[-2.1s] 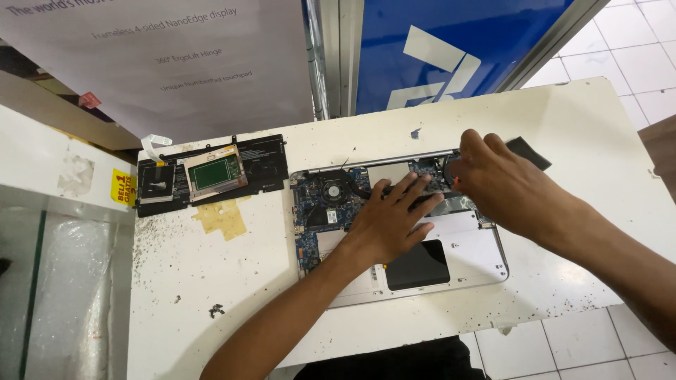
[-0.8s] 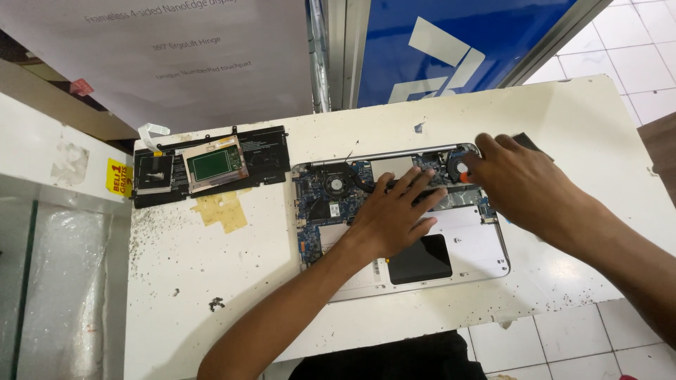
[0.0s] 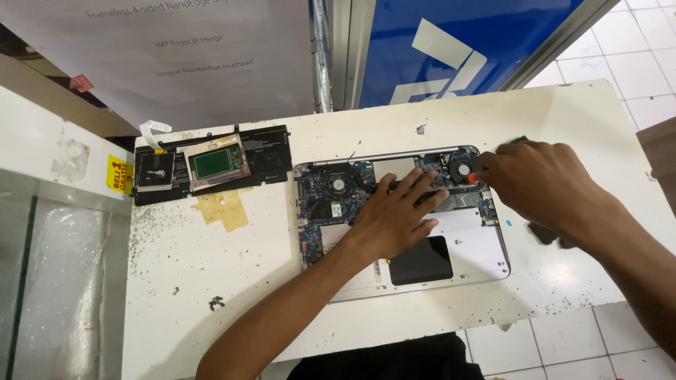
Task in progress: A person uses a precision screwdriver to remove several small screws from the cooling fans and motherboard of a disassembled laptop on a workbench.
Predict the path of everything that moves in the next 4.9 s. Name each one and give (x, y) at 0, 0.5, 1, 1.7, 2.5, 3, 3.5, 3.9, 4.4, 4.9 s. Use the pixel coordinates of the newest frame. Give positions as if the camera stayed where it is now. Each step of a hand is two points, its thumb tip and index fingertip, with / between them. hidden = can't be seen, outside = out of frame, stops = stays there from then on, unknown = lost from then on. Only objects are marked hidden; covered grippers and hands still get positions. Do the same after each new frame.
orange and black precision screwdriver: (481, 177) (501, 181) (511, 213) (502, 233) (502, 224) (540, 219) (576, 166) (551, 151) (533, 135) (526, 133)
left hand: (436, 222)/(444, 191) (435, 220)/(440, 185) (447, 219)/(448, 206) (307, 266)/(302, 248) (223, 302)/(210, 291) (372, 290)/(379, 278) (452, 185)/(455, 168) (470, 178)/(460, 153) (446, 161)/(451, 157) (433, 162)/(454, 158)
right hand: (491, 174)/(497, 176) (491, 189)/(504, 174) (509, 221)/(507, 210) (502, 233)/(497, 232) (507, 220)/(503, 219) (534, 220)/(545, 212) (581, 158)/(576, 163) (546, 143)/(587, 129) (521, 127)/(576, 117) (513, 124)/(569, 116)

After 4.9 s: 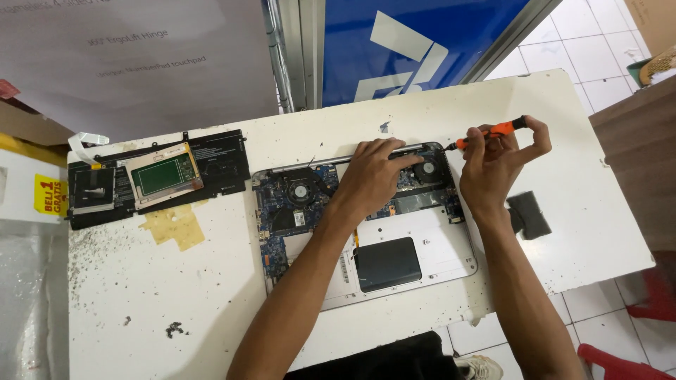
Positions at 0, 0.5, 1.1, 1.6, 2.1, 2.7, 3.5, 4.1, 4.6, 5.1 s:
orange and black precision screwdriver: (486, 134) (480, 131) (482, 130) (467, 135) (473, 135) (459, 138) stops
right hand: (473, 125)/(526, 115) (463, 122)/(516, 109) (474, 120)/(513, 113) (457, 134)/(494, 121) (458, 138)/(488, 117) (452, 126)/(490, 151) (442, 145)/(467, 138) (444, 135)/(468, 142) (457, 144)/(468, 142) (474, 152)/(469, 149)

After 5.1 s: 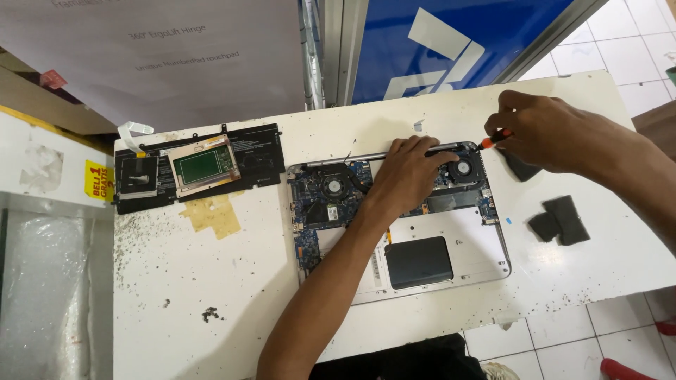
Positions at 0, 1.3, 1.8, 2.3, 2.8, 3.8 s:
right hand: (516, 151)/(510, 148) (486, 140)/(507, 142) (502, 148)/(496, 137) (497, 146)/(492, 144) (486, 150)/(493, 121) (492, 141)/(498, 115)

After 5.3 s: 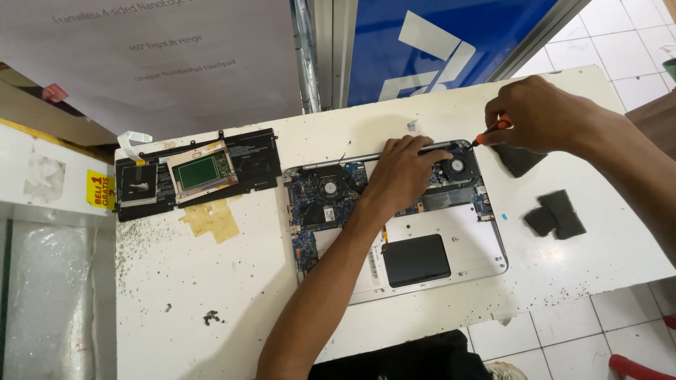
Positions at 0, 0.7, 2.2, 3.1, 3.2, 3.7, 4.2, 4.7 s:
orange and black precision screwdriver: (493, 129) (491, 134) (491, 135) (488, 137) (487, 139) (486, 131) (485, 133) (484, 140)
right hand: (486, 144)/(496, 131) (470, 123)/(525, 139) (484, 146)/(492, 138) (481, 148)/(496, 142) (486, 149)/(482, 140) (480, 141)/(489, 132) (479, 132)/(494, 133) (478, 137)/(500, 133)

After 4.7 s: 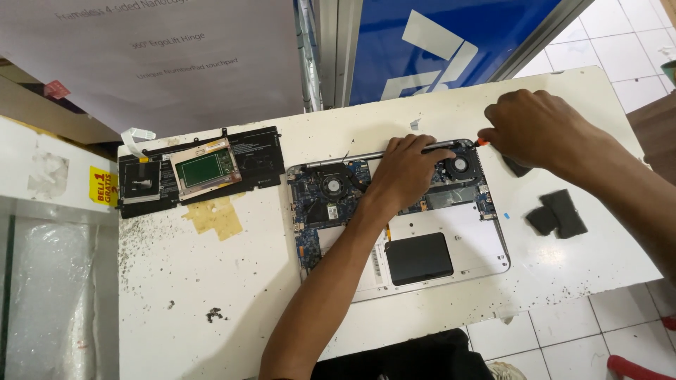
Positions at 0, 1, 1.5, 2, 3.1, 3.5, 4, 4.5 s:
right hand: (484, 135)/(505, 131) (486, 119)/(491, 118) (481, 129)/(491, 112) (482, 122)/(491, 106) (479, 122)/(491, 108) (487, 137)/(485, 110) (484, 134)/(485, 109) (483, 126)/(486, 105)

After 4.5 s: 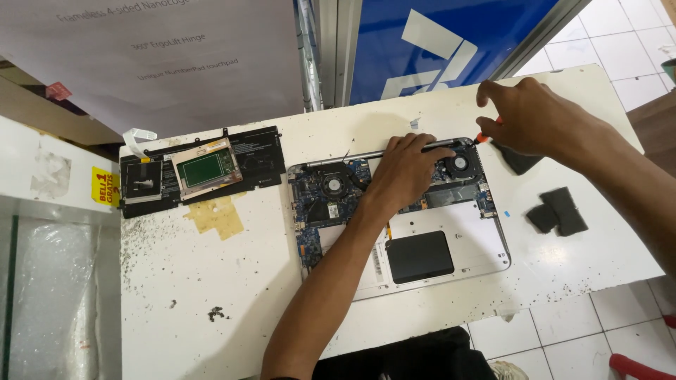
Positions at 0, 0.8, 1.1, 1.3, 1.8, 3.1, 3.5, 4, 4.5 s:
right hand: (482, 125)/(485, 103) (474, 143)/(477, 113) (487, 138)/(483, 121) (471, 137)/(484, 108) (477, 128)/(491, 108) (471, 128)/(491, 105) (491, 139)/(489, 117) (494, 140)/(485, 118) (497, 142)/(488, 119)

